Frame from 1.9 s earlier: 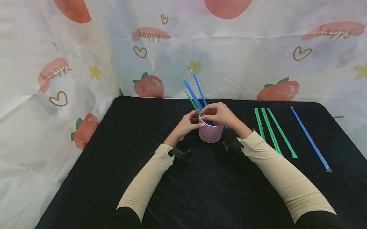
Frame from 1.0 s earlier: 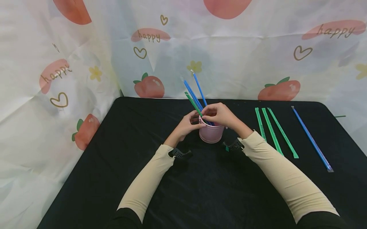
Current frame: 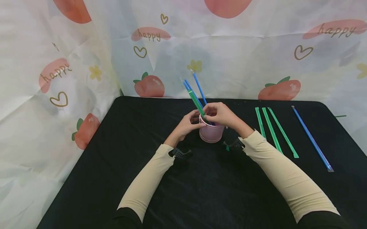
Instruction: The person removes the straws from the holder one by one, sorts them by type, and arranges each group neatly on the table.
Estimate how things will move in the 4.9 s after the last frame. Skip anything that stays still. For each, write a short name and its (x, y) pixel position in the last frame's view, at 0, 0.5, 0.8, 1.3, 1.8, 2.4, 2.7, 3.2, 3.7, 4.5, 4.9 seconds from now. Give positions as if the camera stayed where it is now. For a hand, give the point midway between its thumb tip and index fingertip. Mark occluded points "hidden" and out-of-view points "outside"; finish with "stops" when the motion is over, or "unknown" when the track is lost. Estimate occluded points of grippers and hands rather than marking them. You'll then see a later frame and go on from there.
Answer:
green wrapped straw: (201, 111) (203, 105) (204, 102) (205, 99) (209, 91) (216, 82) (225, 81) (239, 87) (249, 94) (258, 104) (259, 108)
right hand: (210, 116) (211, 110) (211, 106) (212, 99) (215, 90) (221, 82) (230, 82) (243, 87) (253, 93) (262, 103) (264, 107)

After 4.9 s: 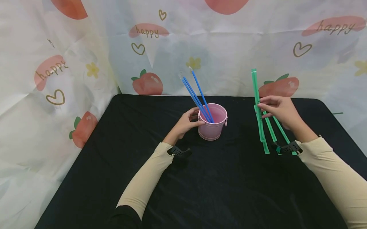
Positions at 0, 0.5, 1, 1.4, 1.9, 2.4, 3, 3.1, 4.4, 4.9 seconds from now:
green wrapped straw: (258, 106) (257, 112) (255, 118) (254, 119) (254, 121) (254, 122) (253, 123) (253, 123) (253, 126) (253, 127)
right hand: (263, 104) (262, 110) (260, 114) (259, 116) (259, 117) (259, 117) (258, 117) (258, 117) (258, 121) (258, 122)

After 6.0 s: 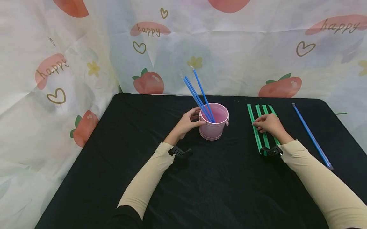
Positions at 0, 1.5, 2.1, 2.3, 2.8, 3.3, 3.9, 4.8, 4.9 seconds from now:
right hand: (259, 124) (264, 118) (262, 114) (260, 113) (252, 109) (246, 102) (231, 101) (215, 106) (214, 106)

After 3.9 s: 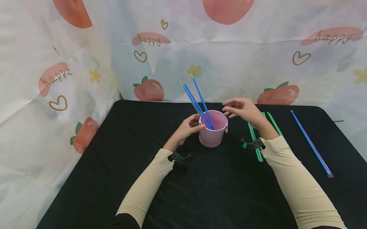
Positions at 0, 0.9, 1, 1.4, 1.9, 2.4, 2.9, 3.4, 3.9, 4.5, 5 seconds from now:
blue wrapped straw: (199, 108) (199, 108) (199, 108) (199, 108) (198, 108) (198, 109) (197, 110) (198, 110) (201, 109) (204, 107) (206, 104)
right hand: (230, 107) (214, 112) (213, 113) (212, 114) (208, 117) (208, 119) (208, 121) (209, 120) (209, 118) (210, 115) (212, 111)

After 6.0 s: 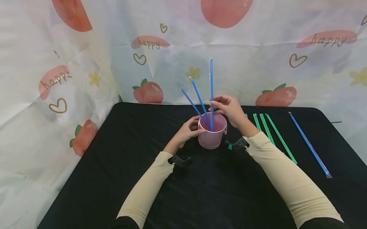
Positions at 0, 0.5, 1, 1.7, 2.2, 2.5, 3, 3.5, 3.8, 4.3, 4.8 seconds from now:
blue wrapped straw: (212, 97) (220, 90) (229, 81) (239, 82) (247, 89) (252, 92) (263, 95) (277, 96) (287, 96) (302, 99) (318, 103)
right hand: (217, 102) (224, 94) (233, 85) (242, 86) (251, 93) (256, 96) (266, 100) (281, 102) (291, 102) (305, 103) (319, 105)

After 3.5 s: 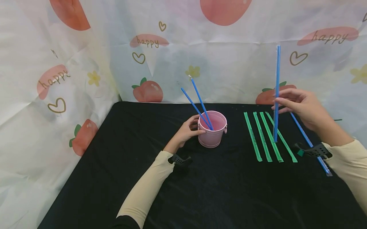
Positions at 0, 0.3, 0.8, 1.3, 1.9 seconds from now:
blue wrapped straw: (277, 95) (287, 95) (303, 97) (318, 101) (327, 107)
right hand: (281, 100) (291, 100) (306, 101) (320, 104) (331, 108)

